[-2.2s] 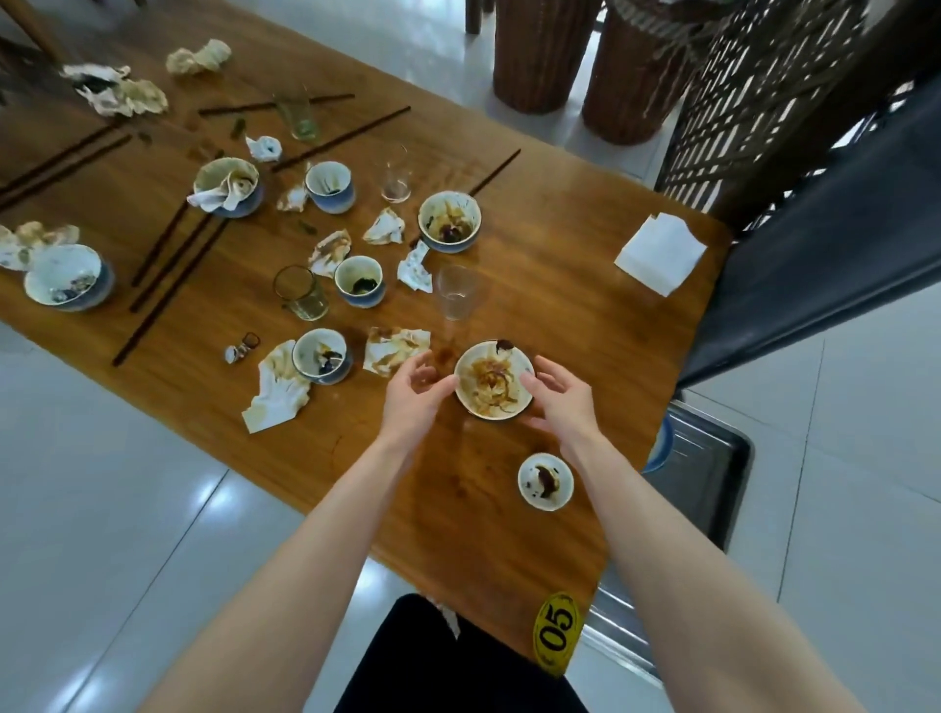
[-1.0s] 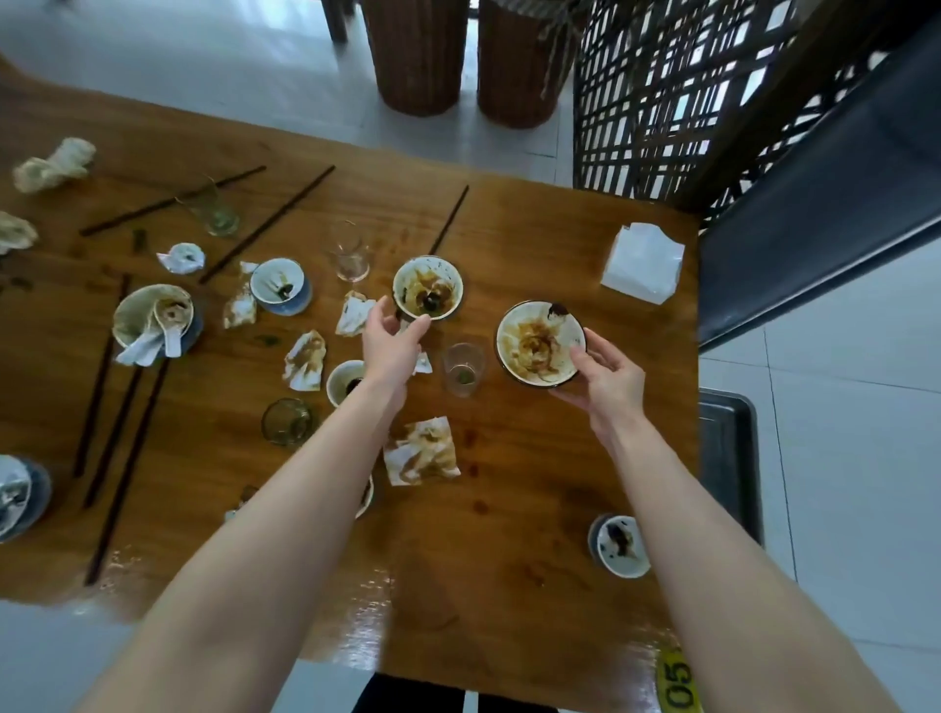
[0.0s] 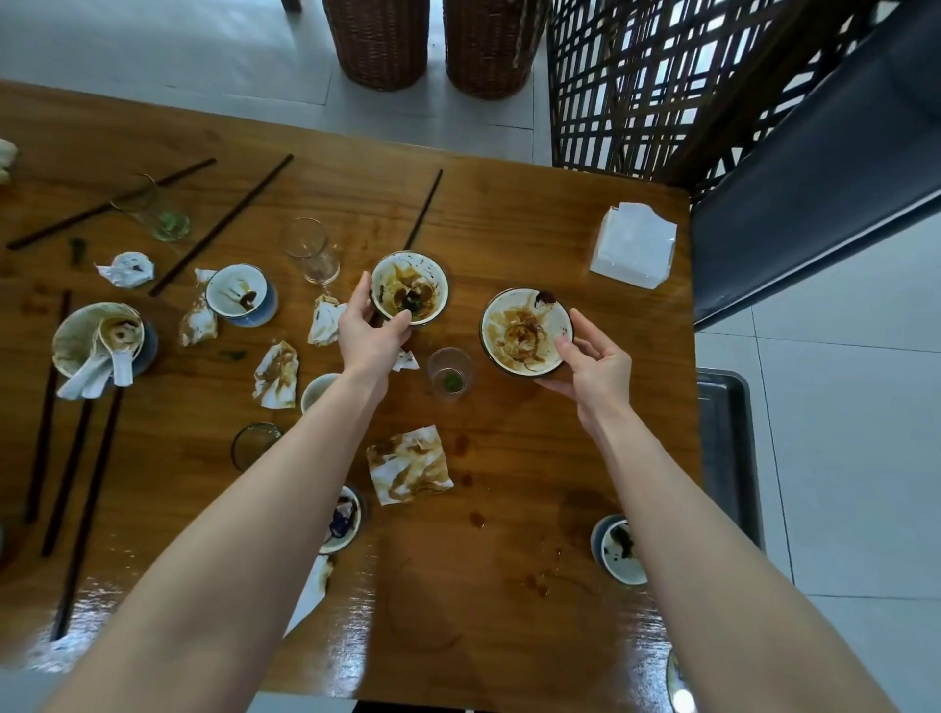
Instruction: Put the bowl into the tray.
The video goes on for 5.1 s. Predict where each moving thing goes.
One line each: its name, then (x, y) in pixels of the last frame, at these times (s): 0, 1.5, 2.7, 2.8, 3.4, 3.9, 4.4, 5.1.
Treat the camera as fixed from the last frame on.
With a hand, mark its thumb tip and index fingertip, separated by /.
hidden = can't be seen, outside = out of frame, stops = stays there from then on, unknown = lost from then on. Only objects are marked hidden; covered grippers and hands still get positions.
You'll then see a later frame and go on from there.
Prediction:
sauce-stained bowl with scrap on rim: (526, 332) (864, 482) (726, 494) (707, 494) (668, 483) (685, 491) (674, 488) (662, 484)
sauce-stained bowl with dark leftovers: (409, 288) (758, 438) (663, 504) (647, 507) (634, 503) (676, 492) (670, 485) (661, 482)
left hand: (410, 317)/(365, 276) (772, 476)/(718, 422) (670, 527)/(637, 501) (656, 530)/(621, 505) (643, 523)/(610, 502) (676, 511)/(650, 485) (671, 503)/(641, 476) (655, 502)/(629, 484)
right hand: (553, 337)/(565, 314) (896, 496)/(894, 468) (749, 499)/(747, 479) (730, 499)/(727, 480) (687, 486)/(686, 468) (701, 480)/(694, 465) (696, 481)/(687, 470) (685, 482)/(678, 465)

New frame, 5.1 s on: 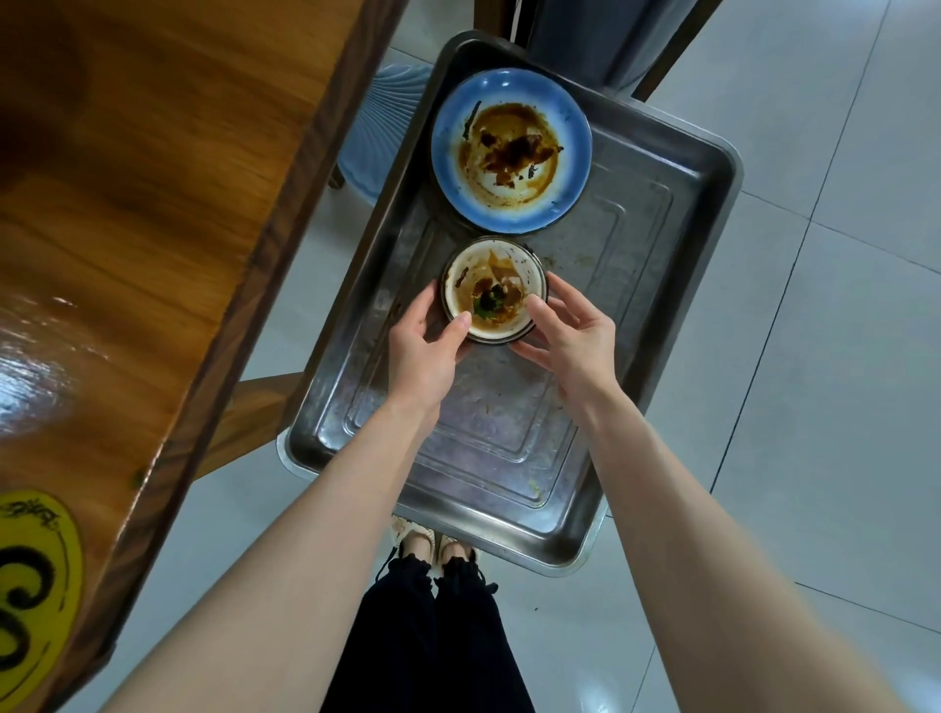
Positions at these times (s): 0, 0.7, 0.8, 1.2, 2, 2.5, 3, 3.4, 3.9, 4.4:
sauce-stained bowl with scrap on rim: (494, 294) (445, 278) (445, 278) (445, 278) (445, 278) hidden hidden hidden hidden hidden
sauce-stained bowl with dark leftovers: (493, 290) (445, 269) (445, 269) (445, 269) (445, 269) hidden hidden hidden hidden hidden
left hand: (466, 317)/(442, 282) (425, 300)/(373, 274) (433, 313)/(381, 289) (500, 343)/(434, 285) unknown
right hand: (528, 297)/(541, 274) (488, 270)/(521, 253) (509, 277)/(536, 260) (610, 285)/(623, 259) unknown

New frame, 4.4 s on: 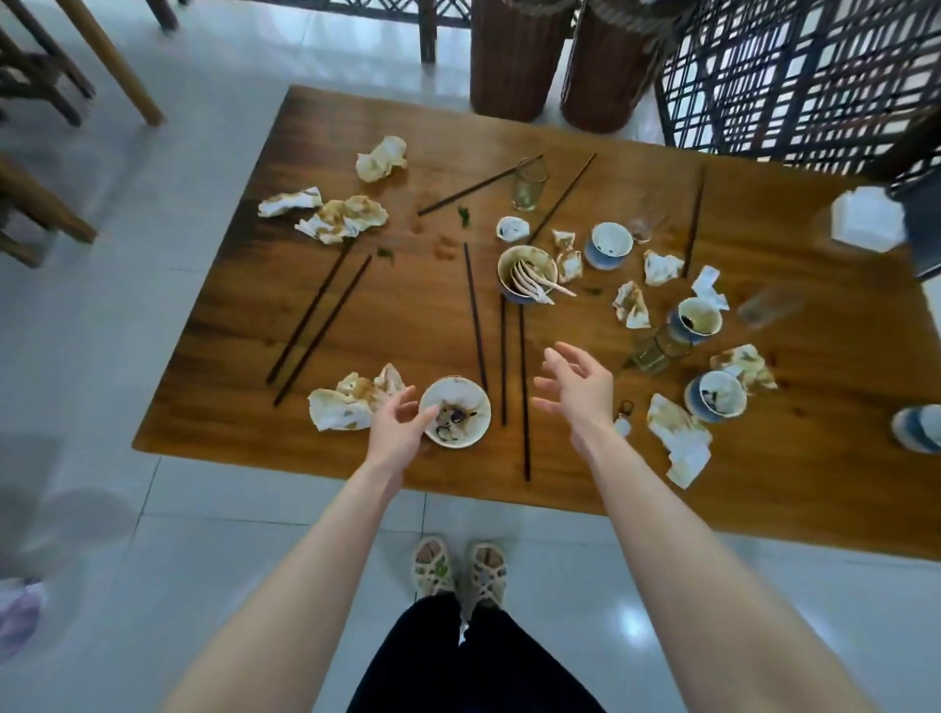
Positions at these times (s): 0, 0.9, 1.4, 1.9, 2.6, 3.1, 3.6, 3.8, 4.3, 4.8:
white and blue bowl with wrapper scraps: (454, 412) (453, 322) (463, 276) (466, 260) (472, 260) (582, 279) (834, 412) outside outside outside
bowl holding white spoons: (526, 273) (526, 273) (526, 273) (527, 270) (550, 265) (672, 328) outside outside outside outside
left hand: (434, 403)/(414, 385) (437, 327)/(422, 309) (448, 282)/(429, 272) (454, 266)/(438, 256) (459, 263)/(440, 251) (566, 279)/(554, 257) (832, 410)/(806, 376) outside/(913, 451) outside outside
right hand: (550, 349)/(555, 341) (584, 291)/(589, 286) (580, 260)/(582, 260) (551, 260)/(551, 257) (575, 263)/(575, 259) (699, 339)/(703, 333) outside outside outside outside

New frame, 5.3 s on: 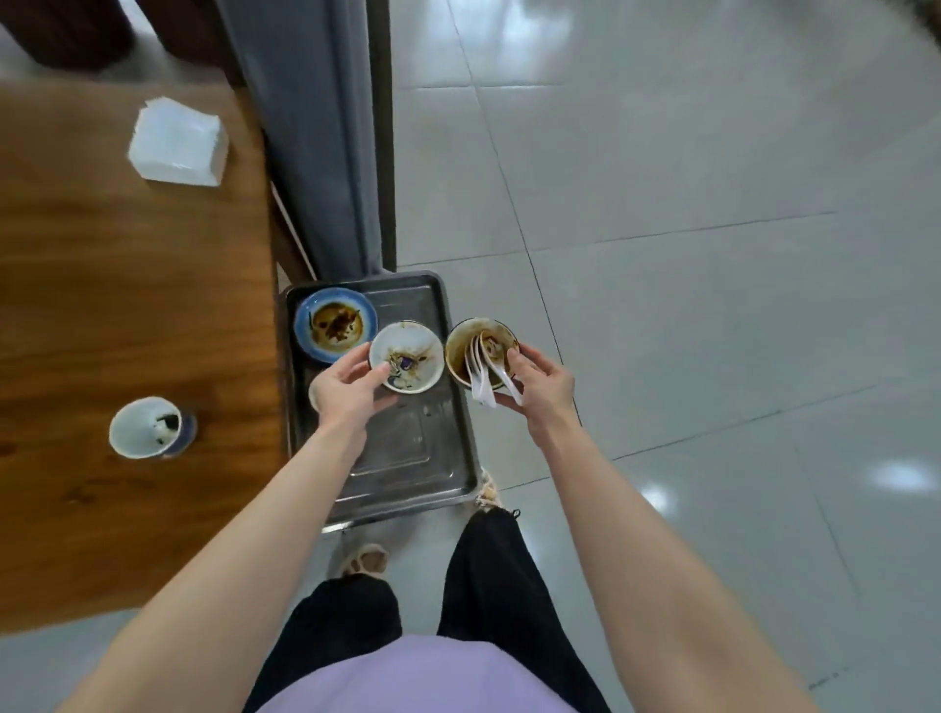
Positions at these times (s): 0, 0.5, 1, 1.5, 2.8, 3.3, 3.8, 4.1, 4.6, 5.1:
white and blue bowl with wrapper scraps: (406, 357) (366, 382) (341, 387) (336, 385) (341, 390) (341, 390) (341, 390) hidden hidden hidden
bowl holding white spoons: (482, 354) (419, 329) (385, 355) (378, 351) (331, 382) stops
left hand: (388, 362)/(376, 342) (357, 398)/(335, 393) (335, 403)/(315, 401) (329, 401)/(310, 398) (317, 405)/(308, 402) (334, 412)/(317, 416) (350, 420)/(325, 429) (275, 464)/(244, 476) (66, 536)/(43, 543) outside
right hand: (508, 355)/(508, 346) (437, 322)/(433, 318) (402, 344)/(399, 340) (396, 340)/(392, 336) (345, 369)/(341, 361) (366, 353)/(368, 340) (369, 348)/(364, 336) (311, 361)/(306, 341) (161, 428)/(184, 381) (136, 440)/(174, 385)

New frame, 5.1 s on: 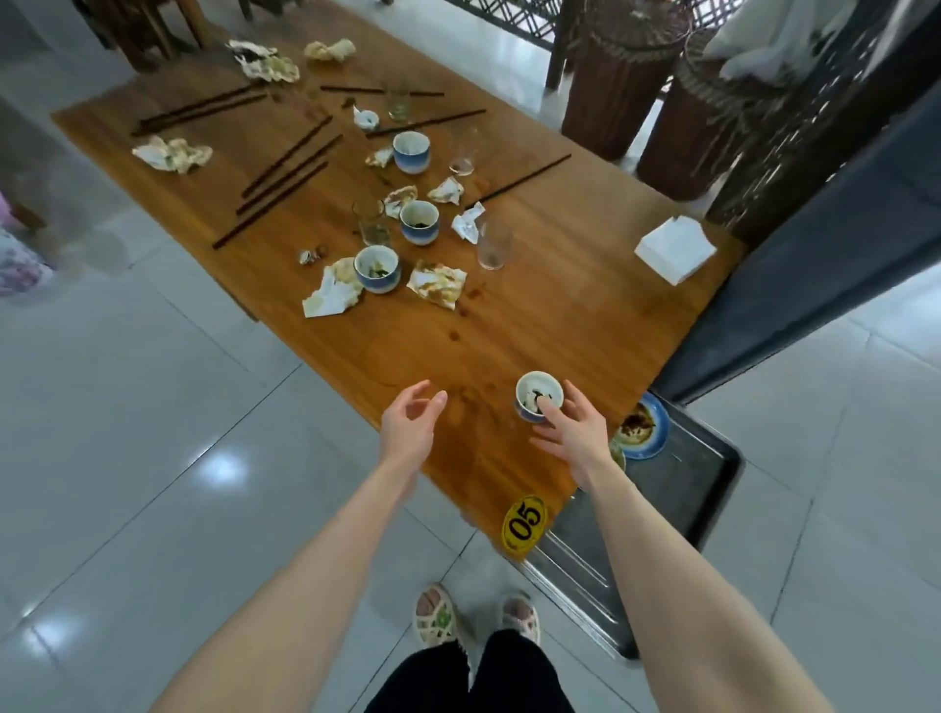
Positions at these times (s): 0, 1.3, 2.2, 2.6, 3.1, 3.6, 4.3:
blue and white teacup with dark residue: (538, 395) (453, 278) (438, 281) (486, 306) (635, 431) (727, 552) (623, 545)
blue and white teacup with wrapper scraps: (378, 269) (375, 264) (380, 260) (425, 273) (552, 368) (638, 497) (567, 517)
left hand: (440, 388)/(428, 377) (380, 267)/(352, 254) (390, 268)/(371, 242) (433, 284)/(420, 254) (567, 389)/(546, 342) (663, 523)/(629, 470) (582, 533)/(556, 494)
right hand: (535, 396)/(563, 380) (450, 277)/(475, 272) (438, 281)/(470, 284) (487, 310)/(520, 315) (629, 436)/(659, 434) (714, 549)/(733, 537) (615, 546)/(632, 538)

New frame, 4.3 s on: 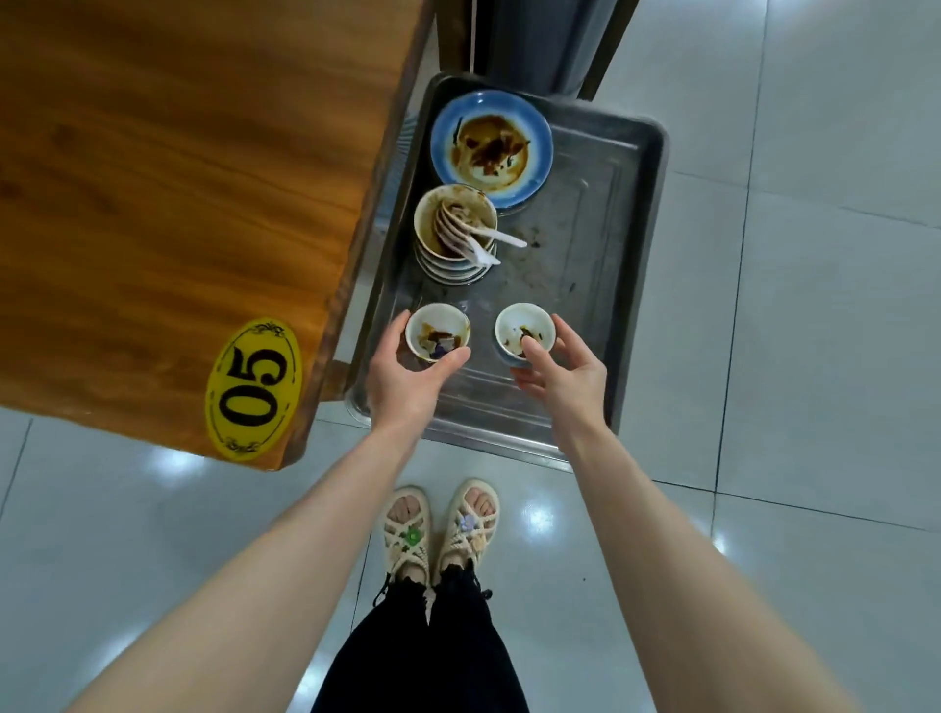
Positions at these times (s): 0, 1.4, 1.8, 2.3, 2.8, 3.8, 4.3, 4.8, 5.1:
blue and white teacup with dark residue: (525, 332) (479, 320) (469, 317) (474, 325) (474, 325) hidden hidden hidden hidden
blue and white teacup with wrapper scraps: (438, 334) (431, 311) (419, 307) (419, 309) hidden hidden hidden hidden hidden
left hand: (465, 346)/(411, 309) (434, 330)/(406, 305) (420, 327)/(391, 301) (456, 357)/(415, 329) (441, 210)/(362, 166) unknown
right hand: (521, 340)/(546, 316) (471, 339)/(509, 304) (462, 340)/(499, 302) (498, 330)/(532, 299) (550, 162)/(586, 128) unknown

